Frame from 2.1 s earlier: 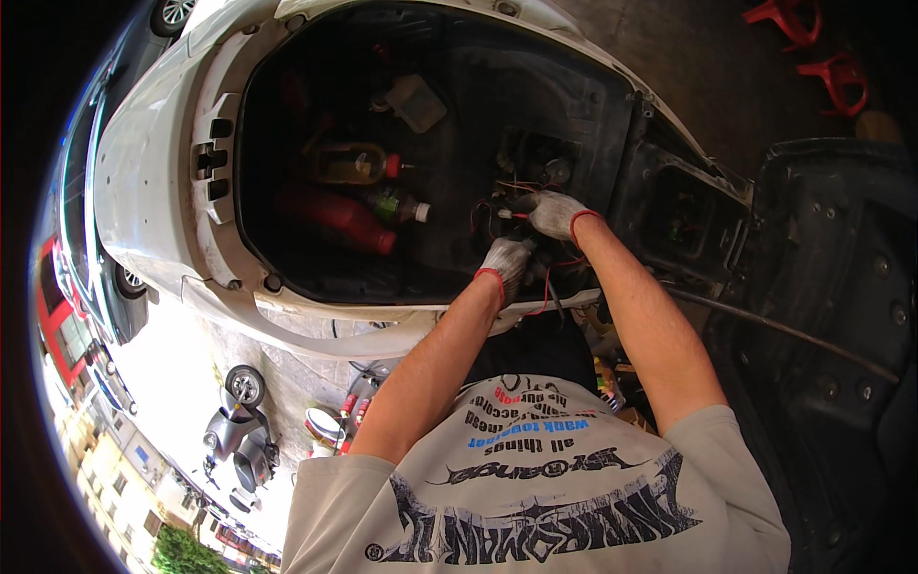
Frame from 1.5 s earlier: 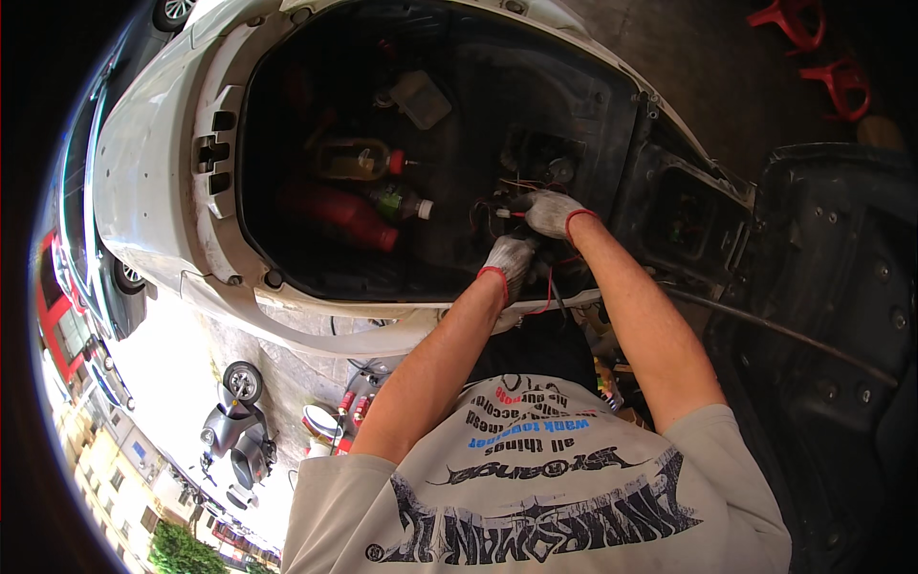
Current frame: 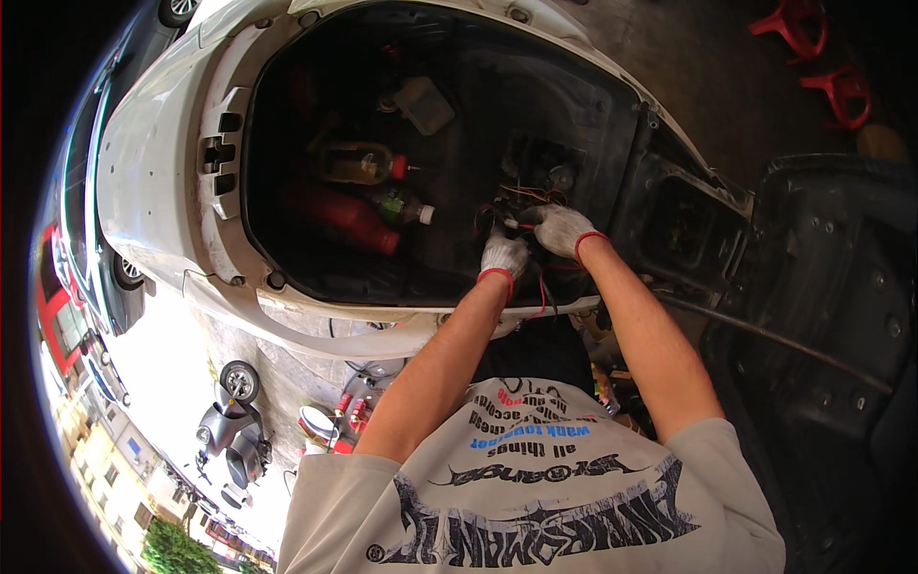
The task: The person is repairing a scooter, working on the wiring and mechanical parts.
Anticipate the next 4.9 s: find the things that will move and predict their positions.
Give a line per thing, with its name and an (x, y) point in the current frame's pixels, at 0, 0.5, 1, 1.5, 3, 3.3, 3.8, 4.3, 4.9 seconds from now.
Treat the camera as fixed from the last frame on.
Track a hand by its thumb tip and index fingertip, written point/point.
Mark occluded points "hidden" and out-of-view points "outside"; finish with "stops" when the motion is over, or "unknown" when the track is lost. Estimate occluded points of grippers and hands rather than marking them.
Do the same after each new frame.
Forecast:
left hand: (519, 242)/(496, 214) (523, 243)/(503, 218) (524, 242)/(512, 222) stops

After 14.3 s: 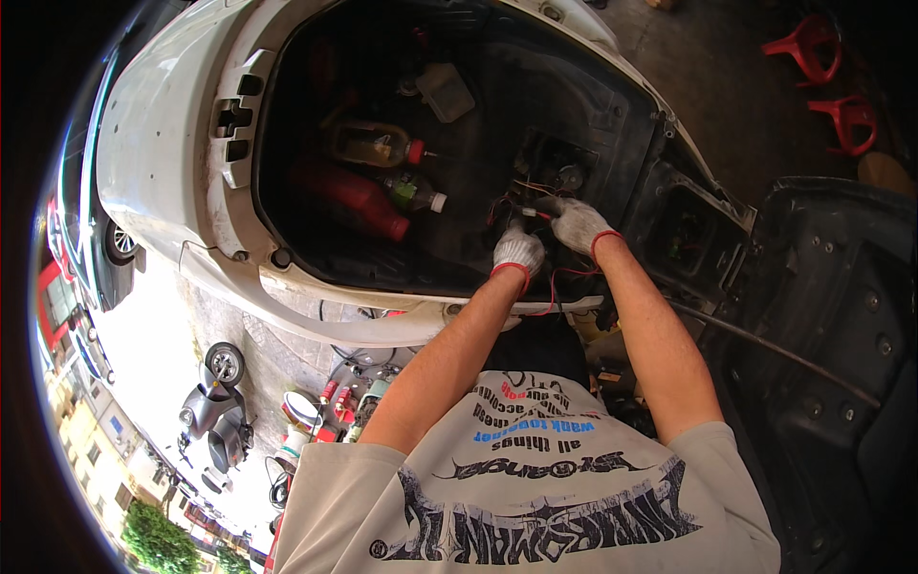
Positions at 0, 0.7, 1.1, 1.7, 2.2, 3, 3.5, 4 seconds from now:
red test probe with lead: (545, 217) (543, 216) (547, 213) (567, 250) (554, 215) (544, 220) stops
right hand: (558, 219)/(539, 203) (557, 219)/(544, 205) (560, 217)/(547, 200) (569, 262)/(577, 244) (564, 221)/(557, 210) (546, 223)/(539, 213) stops

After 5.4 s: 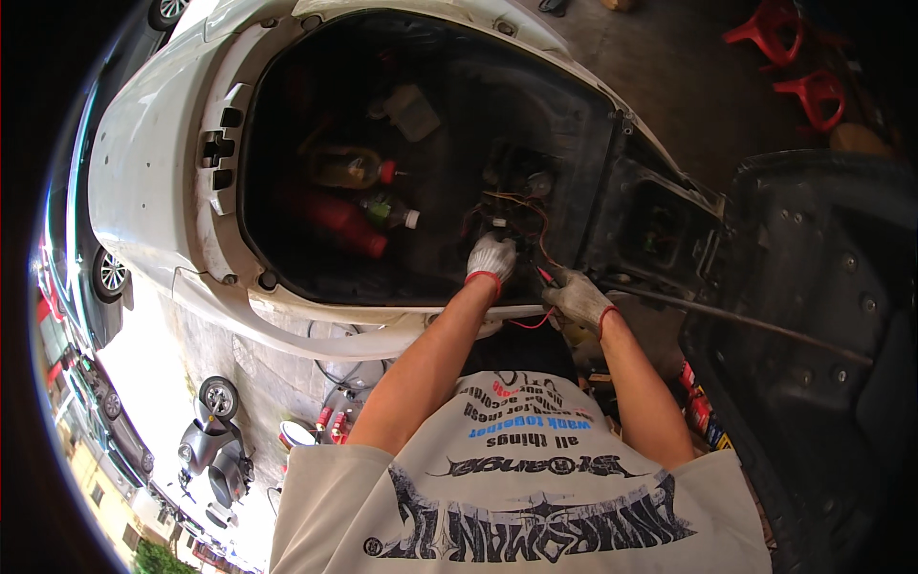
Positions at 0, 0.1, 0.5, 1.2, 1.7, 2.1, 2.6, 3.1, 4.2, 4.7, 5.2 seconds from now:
red test probe with lead: (546, 277) (563, 274) (582, 269) (531, 237) (545, 242) (545, 245) (540, 267) (542, 263) (535, 267) stops
left hand: (508, 241)/(502, 239) (507, 242)/(500, 239) (502, 262)/(499, 253) (515, 265)/(511, 253) (521, 246)/(514, 238) (527, 257)/(520, 253) (517, 243)/(524, 249) (520, 241)/(521, 250) (513, 240)/(520, 241) (515, 242)/(519, 243) (524, 255)/(521, 242)
right hand: (547, 293)/(546, 285) (559, 291)/(557, 281) (574, 277)/(572, 270) (524, 253)/(532, 250) (536, 254)/(544, 238) (537, 259)/(546, 239) (537, 277)/(545, 272) (536, 277)/(547, 273) (530, 280)/(538, 286) (528, 277)/(537, 285) (526, 274)/(533, 281)

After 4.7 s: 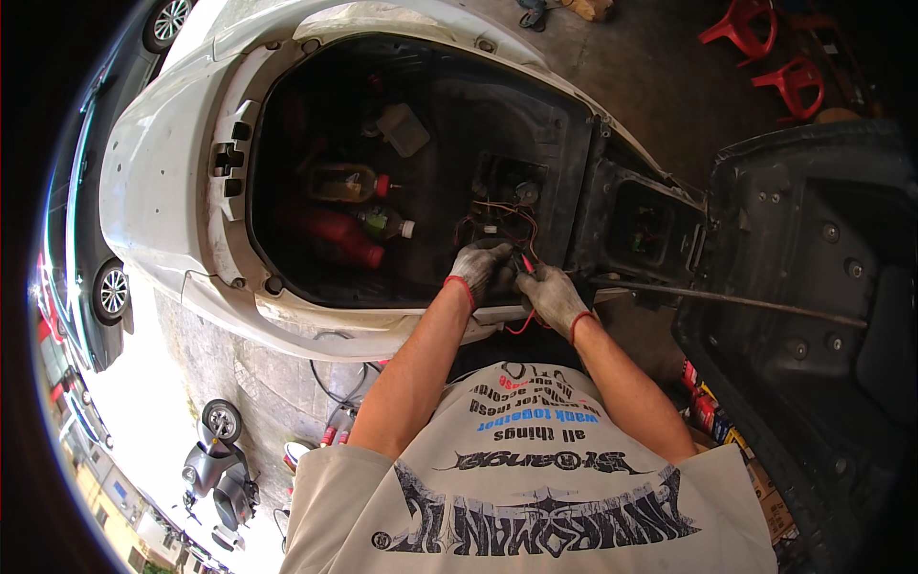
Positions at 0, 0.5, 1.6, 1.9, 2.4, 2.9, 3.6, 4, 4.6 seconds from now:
red test probe with lead: (528, 265) (526, 267) (506, 231) stops
left hand: (508, 246)/(512, 248) (517, 258)/(513, 247) (514, 264)/(505, 251) stops
right hand: (521, 278)/(531, 286) (520, 276)/(527, 283) (509, 230)/(503, 221) (509, 230)/(503, 223) (508, 229)/(503, 222) (505, 231)/(498, 223) stops

